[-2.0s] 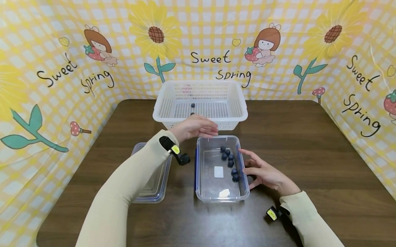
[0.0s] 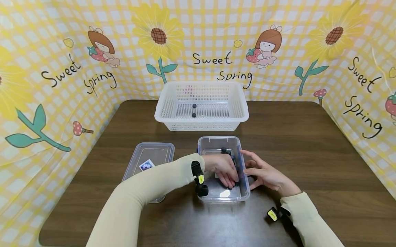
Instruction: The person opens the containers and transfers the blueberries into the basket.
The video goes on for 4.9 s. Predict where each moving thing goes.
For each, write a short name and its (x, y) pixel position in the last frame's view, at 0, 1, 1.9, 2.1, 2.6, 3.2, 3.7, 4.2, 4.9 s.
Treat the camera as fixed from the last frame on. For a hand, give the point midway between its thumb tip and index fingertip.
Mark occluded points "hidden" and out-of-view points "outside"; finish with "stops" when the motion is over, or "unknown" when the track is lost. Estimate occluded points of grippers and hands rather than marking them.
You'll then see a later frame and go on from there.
blueberry: hidden (222, 128) (184, 94) (183, 95) (191, 117) hidden hidden hidden hidden
left hand: (230, 180) (213, 128) (178, 94) (177, 94) (175, 97) (187, 100) (207, 120) (223, 153) (228, 167)

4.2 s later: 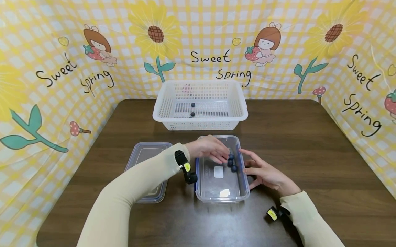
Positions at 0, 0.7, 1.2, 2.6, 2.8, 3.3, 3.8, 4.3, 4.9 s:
blueberry: (234, 168) (234, 168) (234, 171) (217, 129) (208, 116) (185, 95) (178, 97) (182, 108) (182, 108)
left hand: (222, 152) (227, 167) (228, 169) (210, 127) (201, 116) (179, 94) (172, 94) (171, 94) (184, 97)

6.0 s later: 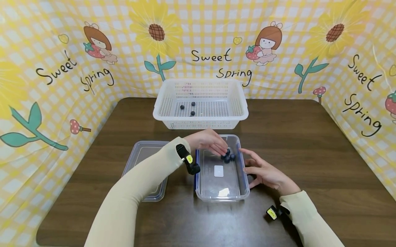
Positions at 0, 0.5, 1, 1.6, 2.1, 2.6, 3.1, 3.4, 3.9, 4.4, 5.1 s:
blueberry: (226, 159) (229, 162) hidden hidden (222, 122) (195, 94) (178, 93) (178, 97) (198, 111) stops
left hand: (220, 148) (222, 158) (229, 165) (226, 153) (216, 121) (190, 93) (172, 91) (172, 93) (171, 91) (196, 98) (224, 152)

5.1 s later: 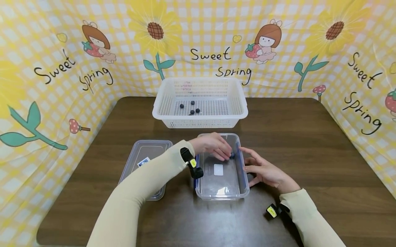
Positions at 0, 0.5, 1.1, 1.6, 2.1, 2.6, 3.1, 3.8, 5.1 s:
blueberry: (232, 156) (232, 156) (233, 159) (231, 145) (214, 111) (192, 91) (176, 89) (189, 109) (189, 109)
left hand: (224, 151) (226, 155) (226, 158) (223, 144) (206, 112) (186, 93) (170, 89) (172, 95) (220, 141)

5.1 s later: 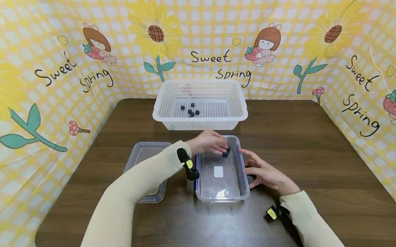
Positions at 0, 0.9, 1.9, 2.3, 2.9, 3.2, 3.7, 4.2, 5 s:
blueberry: (225, 154) hidden (228, 136) (219, 116) (191, 90) (180, 89) (173, 93) (187, 113) (187, 113)
left hand: (220, 143) (226, 159) (221, 137) (212, 119) (186, 91) (174, 89) (167, 93) (170, 92) (204, 109)

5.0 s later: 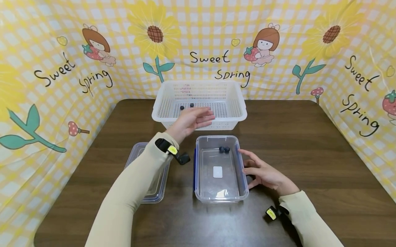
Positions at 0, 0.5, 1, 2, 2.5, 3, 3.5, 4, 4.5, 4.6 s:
blueberry: (222, 150) (222, 150) hidden hidden (232, 154) (221, 128) (198, 100) (177, 88) (173, 93) (174, 97)
left hand: (203, 109) (216, 139) (218, 148) (226, 158) (226, 153) (214, 129) (193, 101) (172, 88) (167, 94) (166, 94)

